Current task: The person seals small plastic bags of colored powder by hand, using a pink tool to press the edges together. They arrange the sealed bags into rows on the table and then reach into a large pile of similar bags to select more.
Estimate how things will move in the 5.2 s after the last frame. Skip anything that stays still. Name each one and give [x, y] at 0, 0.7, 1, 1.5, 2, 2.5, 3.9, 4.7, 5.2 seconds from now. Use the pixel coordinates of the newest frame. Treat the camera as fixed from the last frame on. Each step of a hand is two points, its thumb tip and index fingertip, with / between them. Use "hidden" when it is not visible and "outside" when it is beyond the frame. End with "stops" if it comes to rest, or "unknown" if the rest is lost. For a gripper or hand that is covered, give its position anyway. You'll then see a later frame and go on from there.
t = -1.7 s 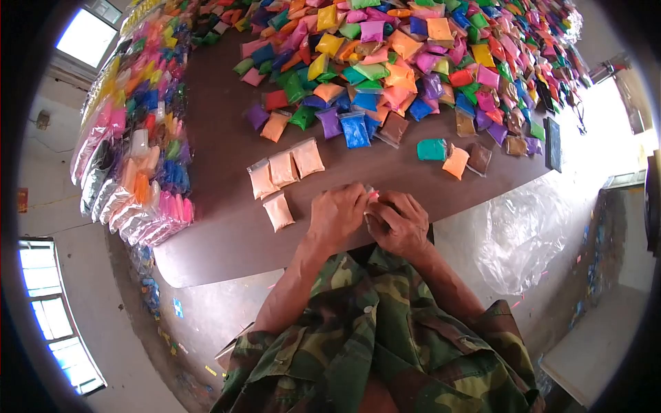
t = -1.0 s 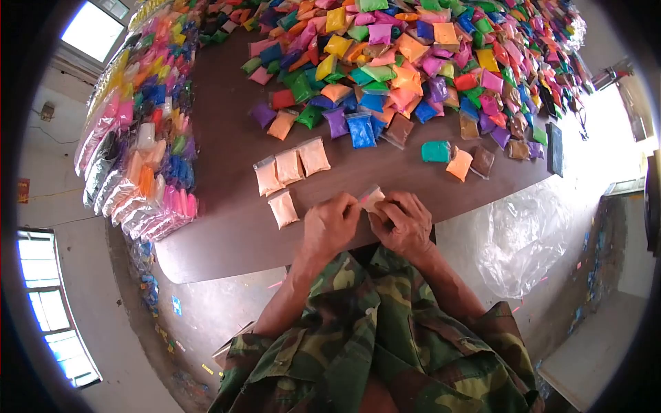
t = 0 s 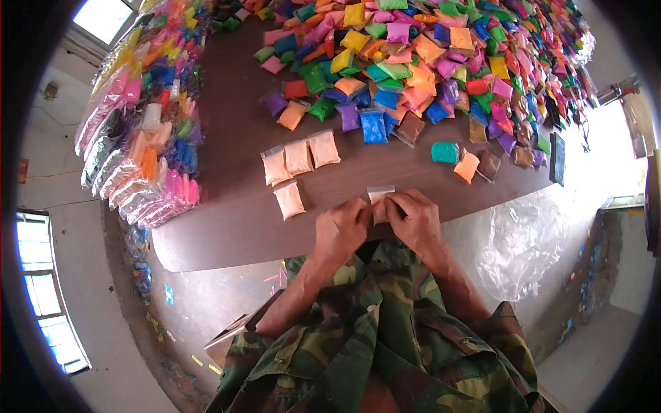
small pink tool: hidden [360, 204] [355, 204] [346, 200] [349, 207] [361, 222] [243, 208] stops
peach powder bag: [380, 203] [377, 200] [375, 202] [370, 202] [370, 203] [371, 203] [367, 203] stops
left hand: [366, 208]/[362, 209] [356, 210]/[350, 211] [349, 209]/[345, 210] [343, 207]/[338, 209] [346, 214]/[340, 215] [354, 225]/[349, 226] [243, 214]/[242, 216] stops
right hand: [390, 202]/[389, 197] [389, 200]/[389, 195] [386, 202]/[385, 194] [377, 206]/[381, 197] [376, 204]/[382, 197] [375, 205]/[382, 199] [363, 230]/[363, 202] [356, 235]/[361, 200] [362, 234]/[369, 195]

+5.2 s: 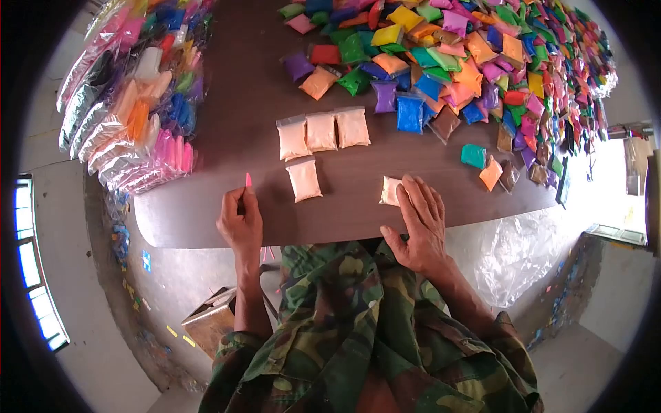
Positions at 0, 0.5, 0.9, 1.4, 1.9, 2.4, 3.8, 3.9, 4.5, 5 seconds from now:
peach powder bag: [397, 192] [401, 194] [402, 193] [402, 196] [367, 184] [336, 175] stops
right hand: [384, 229]/[399, 189] [389, 233]/[401, 197] [389, 226]/[400, 190] [404, 222]/[411, 199] [377, 211]/[376, 187] [345, 195]/[342, 172] [358, 80]/[359, 63] [350, 53]/[350, 41] [353, 12]/[346, 3] [356, 22]/[353, 14]

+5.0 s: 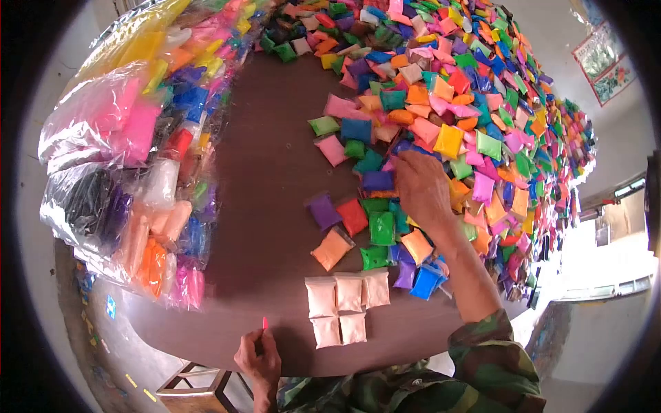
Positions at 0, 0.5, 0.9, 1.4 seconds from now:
peach powder bag: [385, 132] [382, 131] [420, 136] [422, 306]
right hand: [398, 176]/[395, 164] [388, 140]/[389, 134] [433, 140]/[433, 142] [432, 309]/[424, 309]

